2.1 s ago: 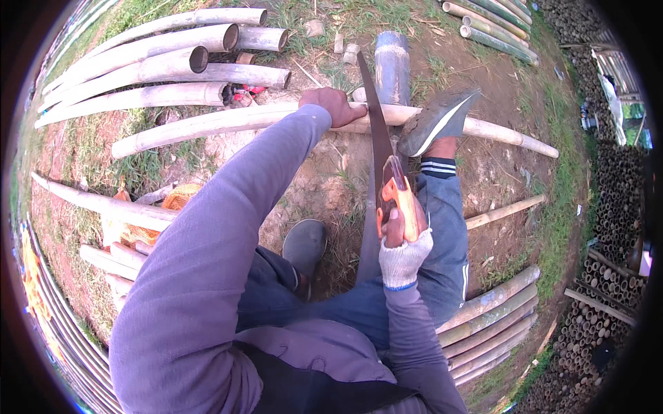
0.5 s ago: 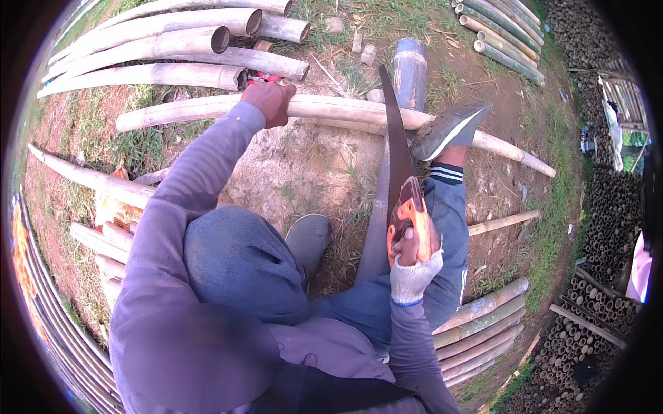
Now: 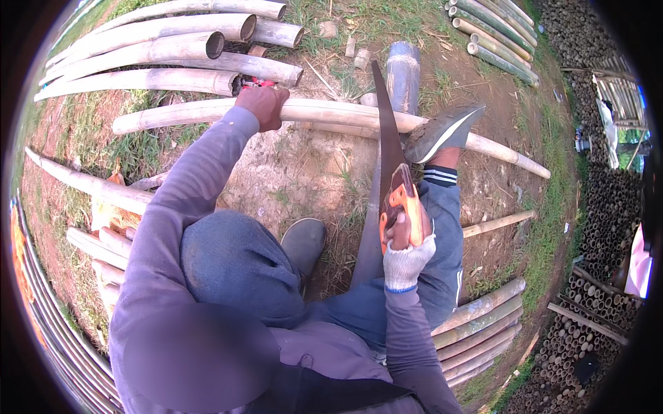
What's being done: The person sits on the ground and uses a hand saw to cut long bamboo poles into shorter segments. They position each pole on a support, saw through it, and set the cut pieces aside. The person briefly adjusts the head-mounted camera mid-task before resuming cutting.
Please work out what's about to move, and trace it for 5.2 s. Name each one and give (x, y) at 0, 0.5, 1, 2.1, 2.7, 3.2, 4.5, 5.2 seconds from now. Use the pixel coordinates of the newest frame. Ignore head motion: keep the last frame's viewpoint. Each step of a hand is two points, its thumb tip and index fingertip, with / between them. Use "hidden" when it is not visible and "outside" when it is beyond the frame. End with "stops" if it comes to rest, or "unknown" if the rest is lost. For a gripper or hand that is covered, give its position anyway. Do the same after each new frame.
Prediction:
hand saw with orange handle: (394, 171) (393, 158) (393, 149) (392, 160) (390, 207) (388, 204) (389, 137) (385, 157)
long bamboo pole: (371, 118) (404, 123) (409, 125) (404, 124) stops
right hand: (401, 217)/(409, 202) (403, 204)/(409, 192) (401, 190)/(406, 181) (399, 206)/(405, 194) (399, 252)/(404, 236) (399, 240)/(400, 225) (395, 181)/(402, 173) (393, 202)/(400, 192)

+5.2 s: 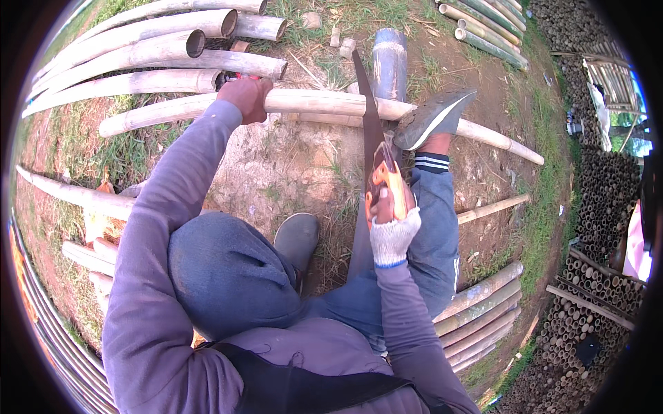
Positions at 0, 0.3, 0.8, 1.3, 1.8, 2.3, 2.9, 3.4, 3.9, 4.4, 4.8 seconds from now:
hand saw with orange handle: (376, 147) (379, 139) (377, 144) (377, 146) (378, 163) (379, 172) (375, 121) (375, 124) (368, 128) (332, 152) (349, 103)
long bamboo pole: (394, 110) (396, 111) (395, 111) (393, 111) (392, 110) (391, 110) (395, 110) (396, 111) (472, 137) stops
short bamboo segment: hidden hidden hidden hidden hidden hidden hidden hidden (245, 100) (206, 115) (116, 223)
left hand: (257, 112)/(260, 95) (261, 112)/(265, 94) (261, 112)/(264, 94) (262, 112)/(264, 94) (259, 113)/(262, 96) (260, 115)/(262, 97) (264, 113)/(265, 97) (263, 114)/(262, 98) (265, 115)/(266, 96) (264, 112)/(268, 97) (164, 190)/(166, 188)
right hand: (386, 193)/(392, 183) (388, 187)/(395, 178) (388, 182)/(395, 173) (387, 190)/(393, 180) (389, 202)/(399, 186) (386, 211)/(396, 196) (384, 161)/(392, 155) (381, 173)/(390, 164) (378, 161)/(389, 157) (329, 228)/(341, 196) (360, 227)/(363, 205)

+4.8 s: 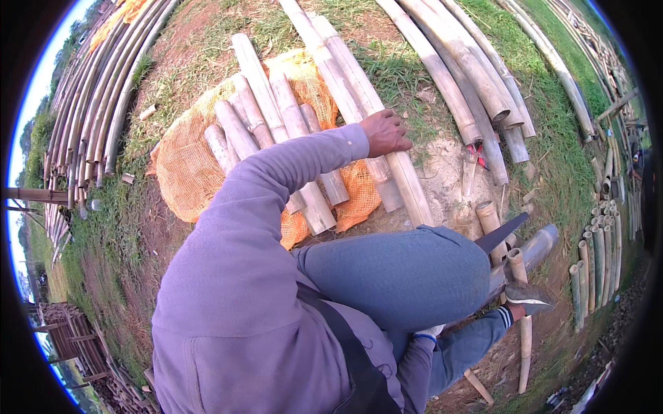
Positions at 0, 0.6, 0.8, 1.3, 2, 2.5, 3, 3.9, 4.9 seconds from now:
hand saw with orange handle: (497, 236) (505, 221) (506, 225) (501, 225) (475, 256) stops
long bamboo pole: (525, 326) (525, 326) (525, 326) (525, 326) (525, 326) (529, 317) (506, 313) (538, 290) (525, 307)
short bamboo segment: (379, 116) (261, 135) (270, 130) (271, 131) (289, 143) (289, 143) hidden hidden hidden
thin flat bamboo measuring stick: (479, 386) (479, 386) (479, 386) (479, 386) (479, 386) (479, 386) (479, 386) (479, 386) (454, 359)
left hand: (390, 142)/(393, 143) (266, 130)/(276, 127) (266, 133)/(284, 123) (279, 121)/(292, 113) (441, 188)/(454, 183) (497, 253)/(515, 245) (452, 230)/(467, 225) (535, 183)/(582, 190) (485, 251)/(506, 238)
right hand: (420, 303)/(435, 294) (427, 307)/(435, 300) (426, 309)/(435, 303) (425, 312)/(433, 306) (455, 316)/(470, 315) (423, 303)/(433, 304) (502, 325)/(492, 311) (536, 332)/(551, 326) (449, 340)/(441, 347)

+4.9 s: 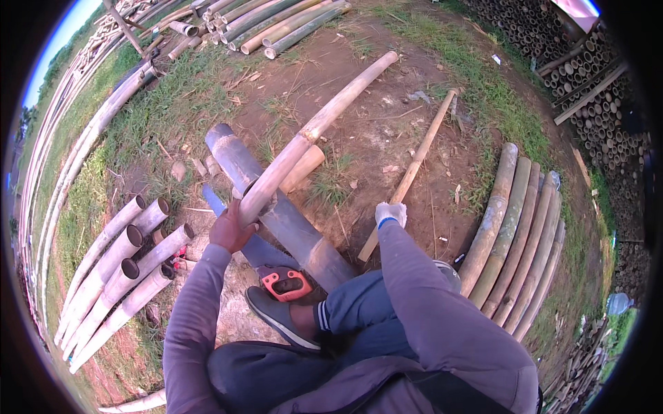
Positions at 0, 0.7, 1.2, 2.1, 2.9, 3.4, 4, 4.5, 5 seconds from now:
hand saw with orange handle: (261, 254) (261, 254) (261, 254) (261, 254) (261, 254) (268, 254) (271, 254) (275, 286) (353, 232)
long bamboo pole: (311, 132) (302, 134) (296, 138) (287, 143) (281, 140) (287, 150) stops
thin flat bamboo measuring stick: (410, 174) (356, 114) (344, 106) (330, 109) (320, 110) stops
left hand: (256, 227)/(237, 199) (238, 239)/(227, 206) (239, 242)/(227, 207) (233, 245)/(223, 211) (288, 164)/(279, 152) (276, 166)/(265, 160) stops
right hand: (383, 205)/(395, 207) (340, 135)/(346, 128) (332, 116)/(333, 114) (318, 115)/(321, 115) (313, 117)/(315, 117) (306, 300)/(299, 295) (297, 296)/(293, 291) (330, 324)/(320, 311) (413, 264)/(417, 256)

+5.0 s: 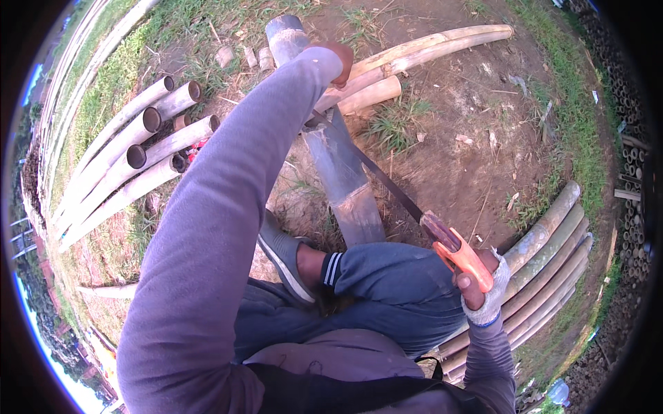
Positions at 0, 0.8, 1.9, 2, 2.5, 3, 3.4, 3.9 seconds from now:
hand saw with orange handle: (414, 212) (404, 184) (381, 173) (384, 171) (334, 196) (240, 257) (228, 266) (265, 243)
long bamboo pole: (368, 79) (368, 79) (368, 79) (368, 79) (308, 101) (274, 119) stops
thin flat bamboo measuring stick: (423, 43) (420, 42) (476, 143) (513, 171) stops
left hand: (336, 85)/(330, 73) (337, 87)/(325, 74) (430, 124)/(423, 95) (396, 131)/(398, 94) (236, 165)/(231, 140) (219, 164)/(218, 143) stops
right hand: (458, 279)/(459, 263) (436, 247)/(444, 247) (416, 217)/(424, 218) (420, 216)/(426, 217) (401, 224)/(406, 225) (337, 243)/(352, 215) (318, 227)/(337, 205) (351, 241)/(359, 218)

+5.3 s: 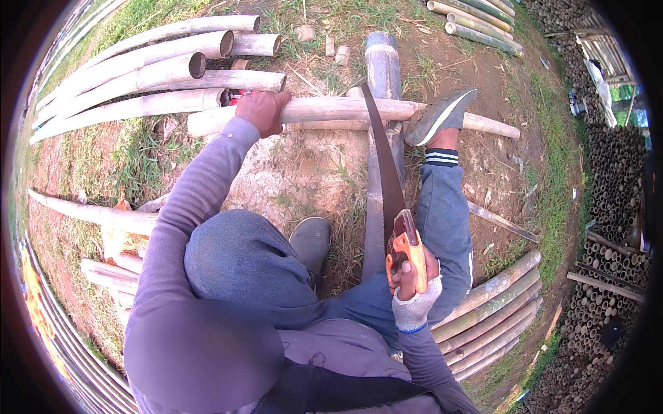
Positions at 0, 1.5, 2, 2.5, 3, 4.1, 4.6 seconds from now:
hand saw with orange handle: (394, 202) (392, 177) (379, 109) (399, 206) (399, 210) (399, 209) (396, 205)
right hand: (406, 256)/(410, 238) (407, 224)/(411, 208) (389, 143)/(397, 138) (413, 268)/(412, 269) (414, 277)/(413, 281) (415, 266)/(413, 271) (410, 265)/(413, 267)

